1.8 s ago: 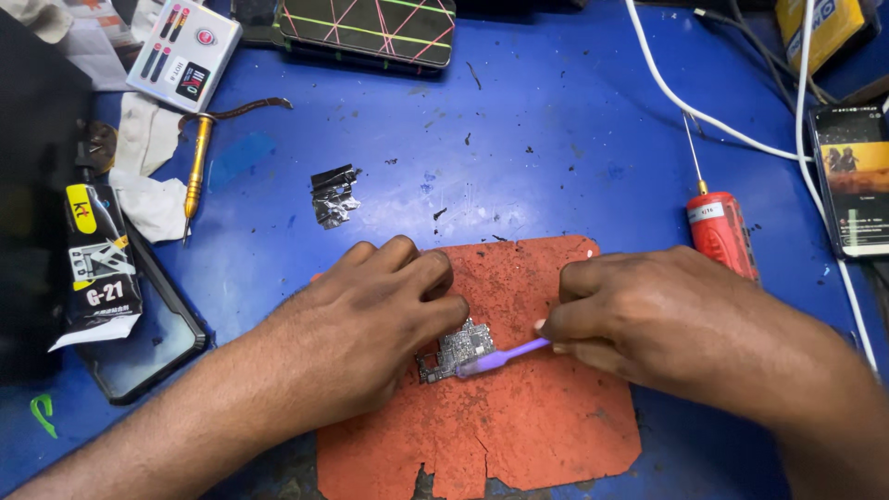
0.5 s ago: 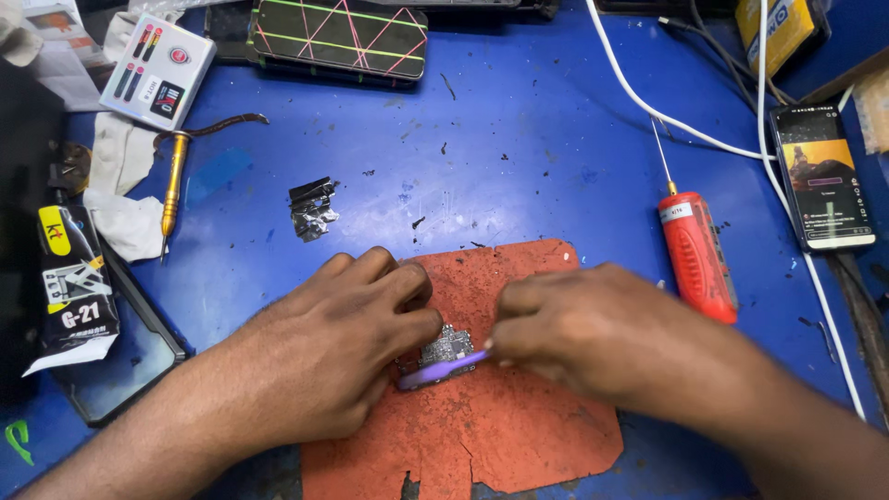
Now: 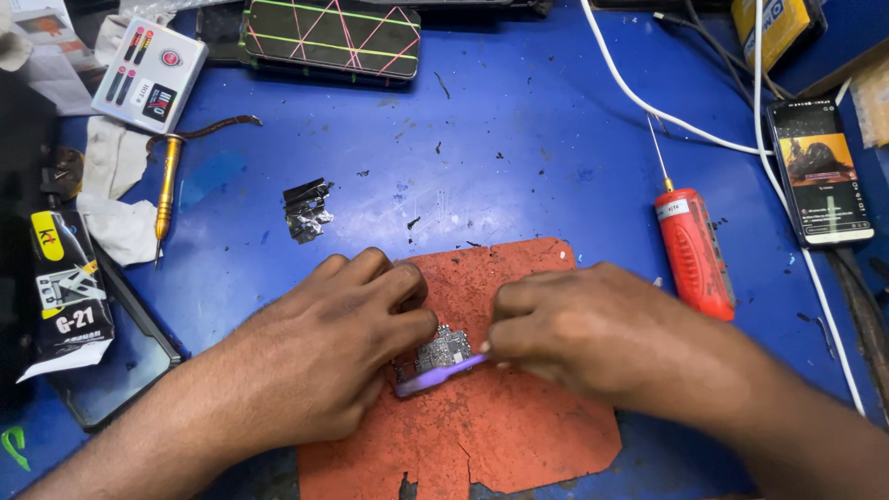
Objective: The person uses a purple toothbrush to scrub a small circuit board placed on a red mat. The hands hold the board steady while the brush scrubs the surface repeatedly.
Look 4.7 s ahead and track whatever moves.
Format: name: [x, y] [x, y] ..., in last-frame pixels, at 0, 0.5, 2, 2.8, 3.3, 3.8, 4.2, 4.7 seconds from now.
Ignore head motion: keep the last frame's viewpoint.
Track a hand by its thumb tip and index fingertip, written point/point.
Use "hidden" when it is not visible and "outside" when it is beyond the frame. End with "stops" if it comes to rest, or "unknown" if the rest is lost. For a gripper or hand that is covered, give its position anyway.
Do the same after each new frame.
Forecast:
purple toothbrush: [450, 371] [480, 361] [484, 350] [477, 349] [448, 363] [486, 342] [483, 333] [452, 347]
right hand: [525, 367]/[506, 355] [519, 369]/[511, 355] [519, 355]/[512, 342] [528, 354]/[523, 338] [521, 367]/[501, 347] [523, 351]/[514, 332] [531, 344]/[523, 328] [525, 345]/[496, 324]

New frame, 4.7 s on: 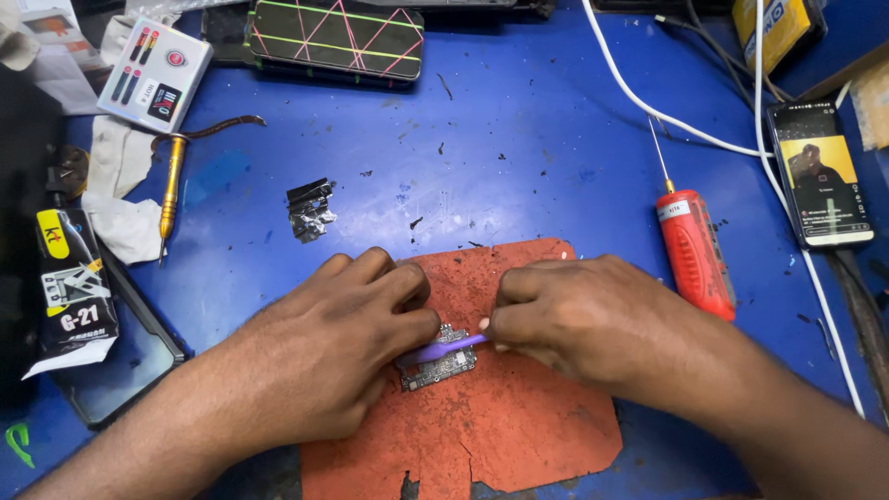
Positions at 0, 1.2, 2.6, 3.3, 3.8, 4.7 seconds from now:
purple toothbrush: [454, 346] [484, 338] [472, 348] [458, 363] [489, 362] [449, 380]
right hand: [528, 344]/[499, 323] [527, 350]/[514, 334] [523, 354]/[509, 339] [518, 367]/[500, 351] [522, 372]/[513, 357] [525, 376]/[519, 361]

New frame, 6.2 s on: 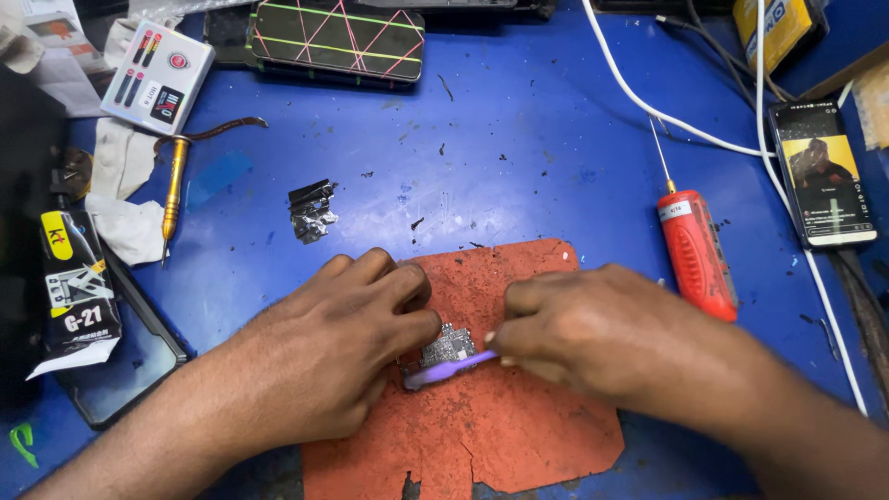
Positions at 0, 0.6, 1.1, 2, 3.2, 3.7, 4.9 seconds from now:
purple toothbrush: [461, 365] [478, 346] [465, 348] [479, 323] [468, 335] [464, 344] [484, 336]
right hand: [532, 364]/[523, 347] [535, 353]/[522, 337] [535, 350]/[523, 332] [527, 327]/[512, 308] [523, 331]/[508, 311] [525, 343]/[511, 322] [526, 345]/[514, 327]

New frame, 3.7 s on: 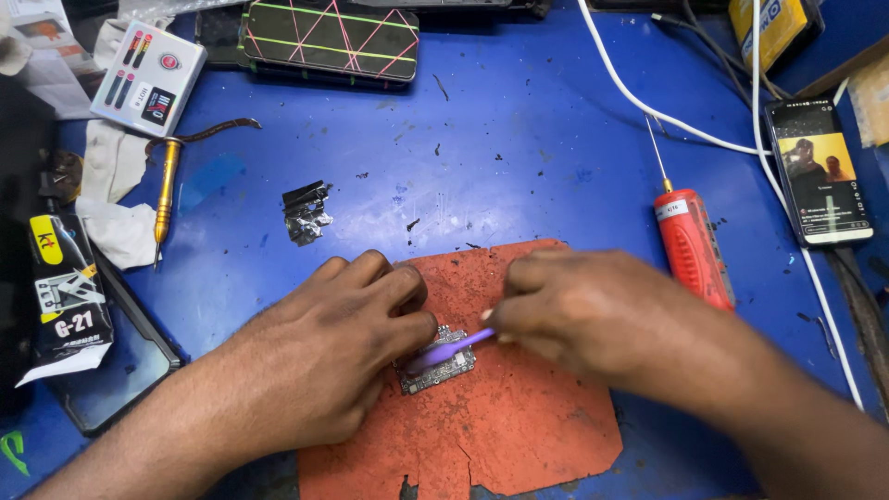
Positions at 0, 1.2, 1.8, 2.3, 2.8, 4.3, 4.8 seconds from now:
purple toothbrush: [460, 346] [479, 337] [455, 347] [467, 346] [485, 345] [448, 351] [458, 341]
small circuit board: [436, 362] [437, 362] [435, 361] [437, 362] [436, 364] [421, 358] [418, 363]
left hand: [375, 367]/[423, 344] [372, 370]/[416, 348] [372, 372]/[421, 345] [371, 369]/[416, 349] [369, 374]/[419, 350] [363, 368]/[407, 334] [361, 370]/[404, 333]
right hand: [520, 344]/[506, 323] [521, 347]/[510, 328] [517, 351]/[504, 328] [522, 354]/[510, 338] [529, 354]/[517, 333] [503, 350]/[491, 332] [503, 350]/[493, 329]

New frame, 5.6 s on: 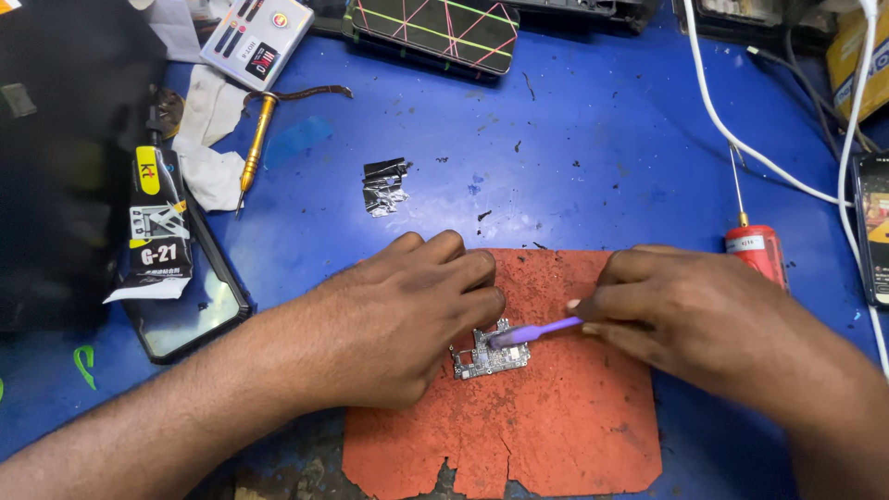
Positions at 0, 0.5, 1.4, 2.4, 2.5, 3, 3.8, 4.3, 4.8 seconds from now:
purple toothbrush: [546, 329] [513, 335] [605, 285] [526, 344] [528, 347] [531, 331] [539, 356] [538, 342] [565, 332]
small circuit board: [490, 353] [488, 351] [504, 348] [504, 372] stops
left hand: [429, 347]/[476, 321] [434, 344]/[481, 316] [448, 337]/[486, 317] [450, 378]/[484, 341] [451, 366]/[489, 341] [459, 382]/[495, 336] [471, 391]/[505, 330] [466, 388]/[490, 337] [464, 387]/[488, 337]
right hand: [588, 343]/[573, 324] [578, 350]/[574, 333] [648, 264]/[631, 254] [566, 318]/[578, 312] [560, 324]/[578, 319] [573, 311]/[584, 302] [568, 341]/[587, 320] [579, 320]/[594, 312] [582, 316]/[597, 299]

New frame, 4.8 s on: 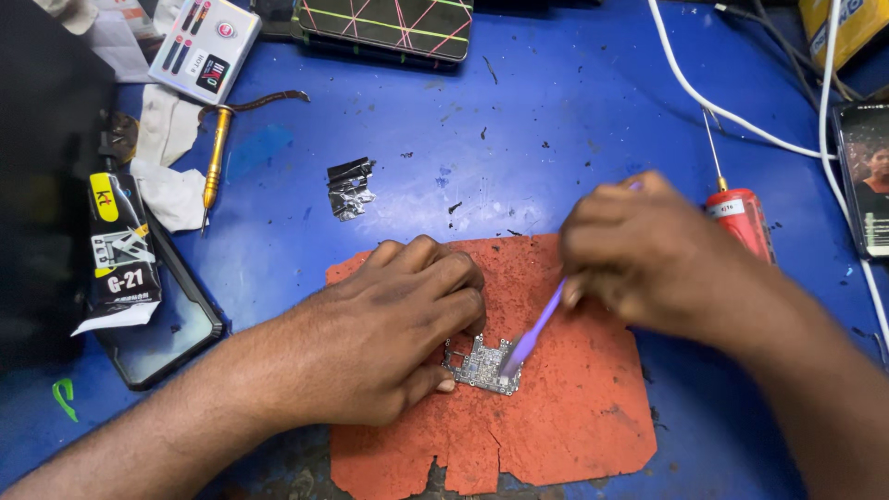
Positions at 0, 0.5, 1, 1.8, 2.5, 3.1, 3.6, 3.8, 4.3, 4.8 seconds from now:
purple toothbrush: [542, 322] [528, 355] [550, 324] [510, 347] [512, 332] [510, 334] [524, 315] [504, 343] [522, 313] [510, 339]
left hand: [442, 388]/[462, 336] [441, 384]/[463, 332] [440, 387]/[466, 331] [446, 386]/[470, 327] [438, 380]/[466, 330] [419, 374]/[462, 337] [421, 368]/[468, 331] [418, 370]/[470, 326] [427, 368]/[472, 336] [415, 370]/[468, 329]
right hand: [557, 305]/[570, 286] [570, 316]/[580, 303] [574, 302]/[588, 290] [551, 309]/[554, 298] [567, 287]/[562, 289] [565, 292]/[560, 298] [558, 298]/[560, 292] [565, 303]/[557, 306] [562, 296]/[561, 291] [569, 300]/[551, 301]

